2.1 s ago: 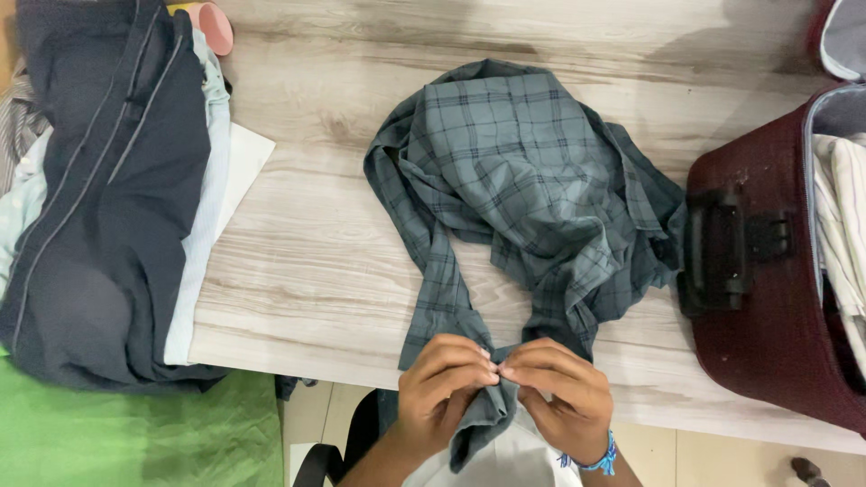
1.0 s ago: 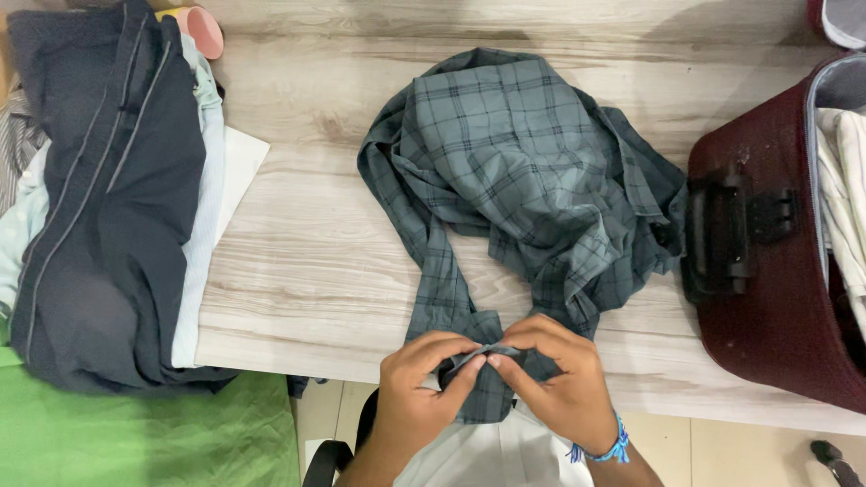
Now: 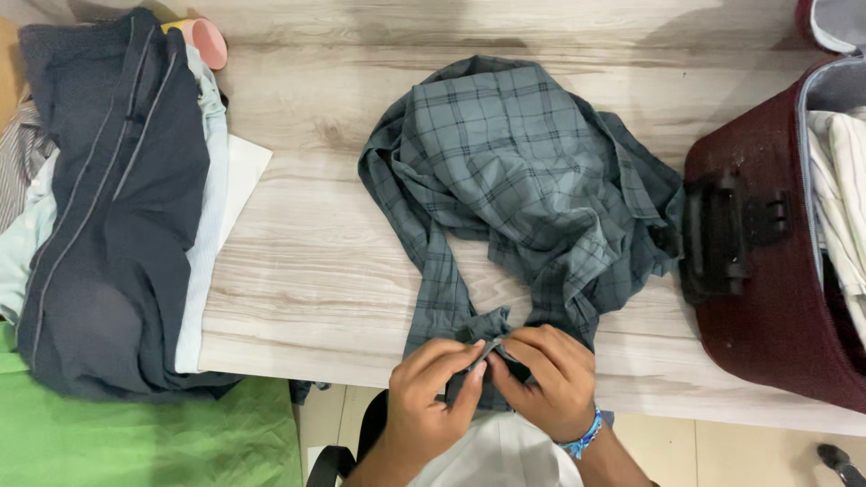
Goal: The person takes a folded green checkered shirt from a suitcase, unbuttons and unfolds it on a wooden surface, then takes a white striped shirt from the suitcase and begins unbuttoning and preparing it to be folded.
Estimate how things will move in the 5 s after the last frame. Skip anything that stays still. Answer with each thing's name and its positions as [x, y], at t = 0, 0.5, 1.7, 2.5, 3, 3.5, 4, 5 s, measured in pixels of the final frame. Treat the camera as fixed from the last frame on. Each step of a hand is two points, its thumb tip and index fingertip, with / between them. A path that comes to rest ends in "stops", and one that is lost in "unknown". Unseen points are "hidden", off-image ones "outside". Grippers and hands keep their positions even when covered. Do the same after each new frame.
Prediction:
green checkered shirt: [516, 184] [512, 184] [529, 199] [535, 189] [526, 266] [527, 306] [518, 296] [504, 207]
left hand: [481, 366]/[480, 346] [486, 374]/[485, 353] [461, 313]/[448, 284] [469, 222]/[466, 197] [472, 356]/[473, 351] [456, 329]/[466, 309] [513, 408]/[502, 384] [453, 283]/[433, 252]
right hand: [492, 352]/[509, 342] [500, 355]/[514, 348] [639, 356]/[679, 335] [599, 327]/[615, 301] [563, 360]/[537, 336] [597, 302]/[621, 264] [596, 266]/[602, 244] [562, 319]/[593, 279]

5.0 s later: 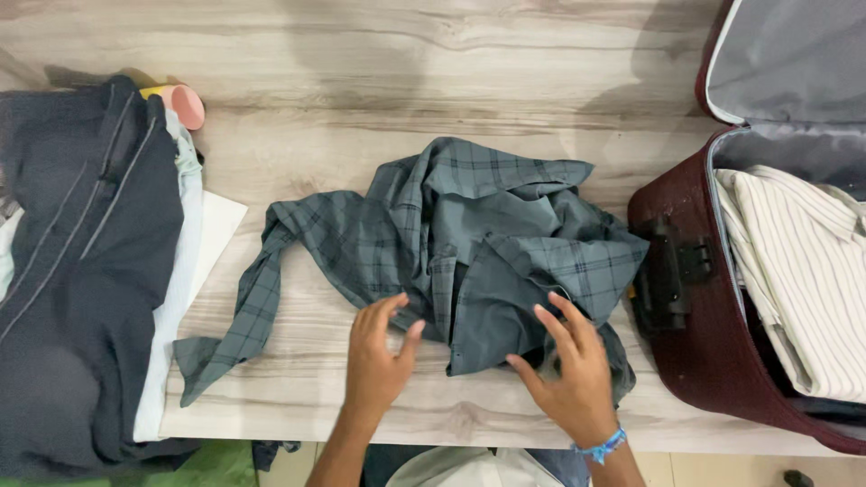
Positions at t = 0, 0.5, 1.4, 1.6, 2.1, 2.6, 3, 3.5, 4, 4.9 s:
green checkered shirt: [467, 250] [482, 266] [469, 278] [462, 283] [426, 282] [446, 288] [452, 300] [469, 319] [504, 326] [646, 366]
left hand: [422, 324]/[402, 295] [406, 307]/[401, 306] [424, 392]/[433, 369] [391, 397]/[405, 388] [377, 410]/[385, 387] [408, 426]/[410, 397] [416, 397]/[410, 396] [448, 346]/[459, 347] [554, 473]/[602, 448] [546, 397]/[526, 301]
right hand: [526, 356]/[551, 316] [596, 391]/[609, 371] [650, 385]/[655, 373] [711, 344]/[723, 339] [553, 395]/[554, 337] [635, 379]/[646, 364] [625, 370]/[669, 351] [439, 440]/[510, 352] [502, 393]/[547, 334] [522, 319]/[521, 257]

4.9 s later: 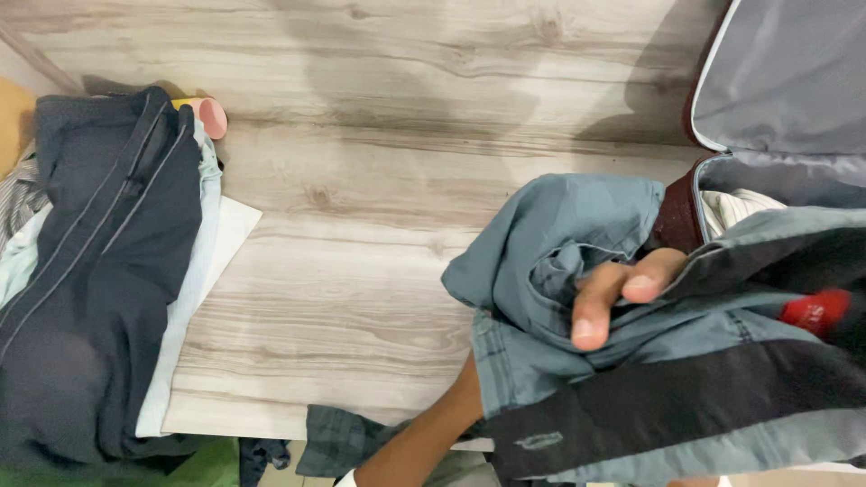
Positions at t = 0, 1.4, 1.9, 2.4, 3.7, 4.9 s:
green checkered shirt: [636, 338] [71, 226] [87, 218] hidden [75, 234] [75, 234]
white striped shirt: [737, 208] [737, 208] [737, 208] [737, 208] [802, 352] [487, 310]
left hand: [547, 390]/[530, 298] [104, 264]/[34, 248] [87, 254]/[89, 279] unknown
right hand: [526, 310]/[526, 255] [569, 335]/[547, 313] [630, 371]/[639, 334] [834, 359]/[859, 354] [703, 475]/[694, 476] [486, 319]/[487, 296]

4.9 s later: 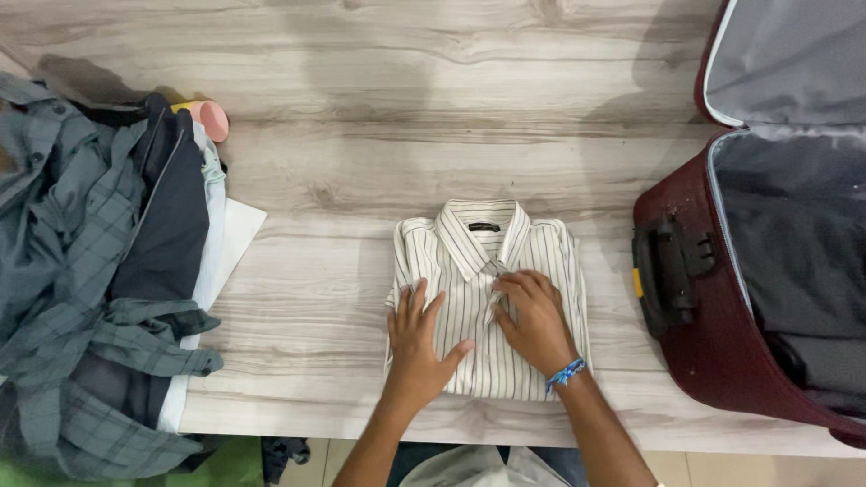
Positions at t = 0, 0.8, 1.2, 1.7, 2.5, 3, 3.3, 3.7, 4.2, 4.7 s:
white striped shirt: [487, 304] [492, 308] [500, 298] [498, 297] [494, 296] [487, 283] [493, 279] [494, 278] [495, 275] [497, 270]
left hand: [470, 342]/[442, 291] [469, 276]/[464, 266] [485, 237]/[484, 230] [506, 281]/[504, 258] [495, 268]/[499, 261] [500, 289]/[496, 284] [500, 277]/[500, 278] [500, 277]/[499, 275] [500, 279]/[498, 273] [504, 274]/[502, 266]
right hand: [491, 314]/[491, 291] [514, 280]/[507, 253] [517, 261]/[513, 252] [520, 269]/[523, 256] [515, 279]/[515, 256] [525, 265]/[533, 260] [507, 285]/[511, 272] [508, 284]/[512, 278] [508, 282]/[513, 273] [512, 277]/[508, 269]

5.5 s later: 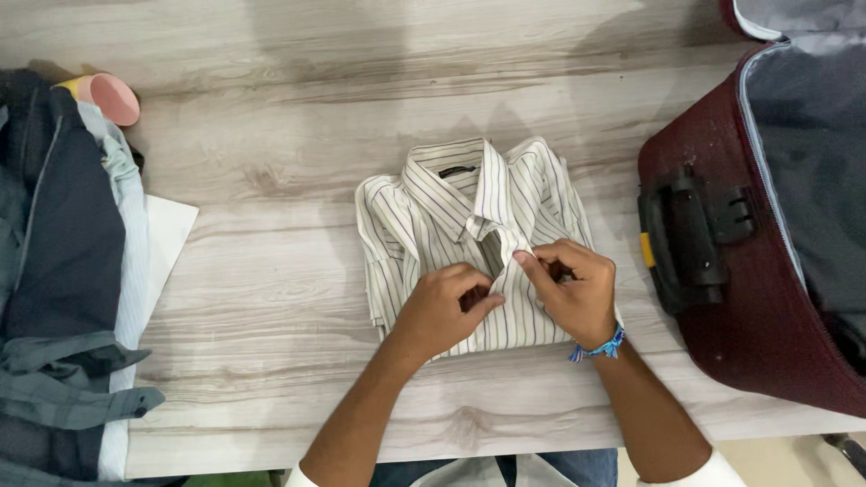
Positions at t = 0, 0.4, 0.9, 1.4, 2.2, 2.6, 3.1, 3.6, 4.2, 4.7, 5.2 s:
left hand: [508, 308]/[491, 290] [496, 292]/[493, 292] [492, 293]/[490, 286] [493, 306]/[489, 299] [489, 300]/[487, 292] [487, 297]/[483, 287] [485, 293]/[483, 284] [481, 292]/[478, 284] [481, 298]/[479, 294] [476, 301]/[473, 296] [478, 309]/[477, 296]
right hand: [520, 258]/[529, 256] [496, 303]/[503, 288] [500, 305]/[507, 293] [502, 304]/[503, 298] [496, 305]/[499, 292] [495, 300]/[497, 289] [492, 297]/[492, 287] [490, 295]/[488, 288] [496, 294]/[493, 287] [489, 309]/[493, 292] [492, 307]/[492, 303]

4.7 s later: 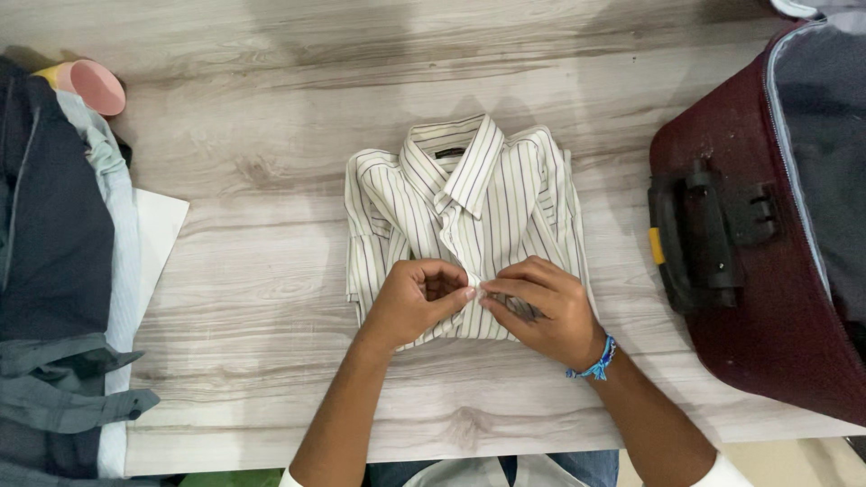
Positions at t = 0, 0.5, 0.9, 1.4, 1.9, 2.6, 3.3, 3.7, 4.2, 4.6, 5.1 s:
white striped shirt: [467, 237] [468, 236] [468, 236] [468, 233] [475, 222] [470, 222] [477, 252] [483, 264] [482, 270] [486, 282] [483, 320]
left hand: [472, 294]/[469, 289] [474, 303]/[473, 290] [481, 305]/[480, 293] [488, 307]/[481, 283] [463, 266]/[459, 261] [471, 260]/[472, 259] [490, 343]/[482, 328] [482, 366]/[478, 353] [483, 372]/[478, 367] [487, 382]/[479, 376] [490, 410]/[491, 403]
right hand: [485, 303]/[488, 287] [488, 301]/[488, 296] [489, 302]/[488, 290] [505, 292]/[510, 276] [512, 299]/[531, 294] [487, 289]/[497, 283] [494, 344]/[503, 333] [496, 363]/[501, 353] [500, 371]/[499, 355] [505, 389]/[504, 367] [538, 388]/[546, 369]

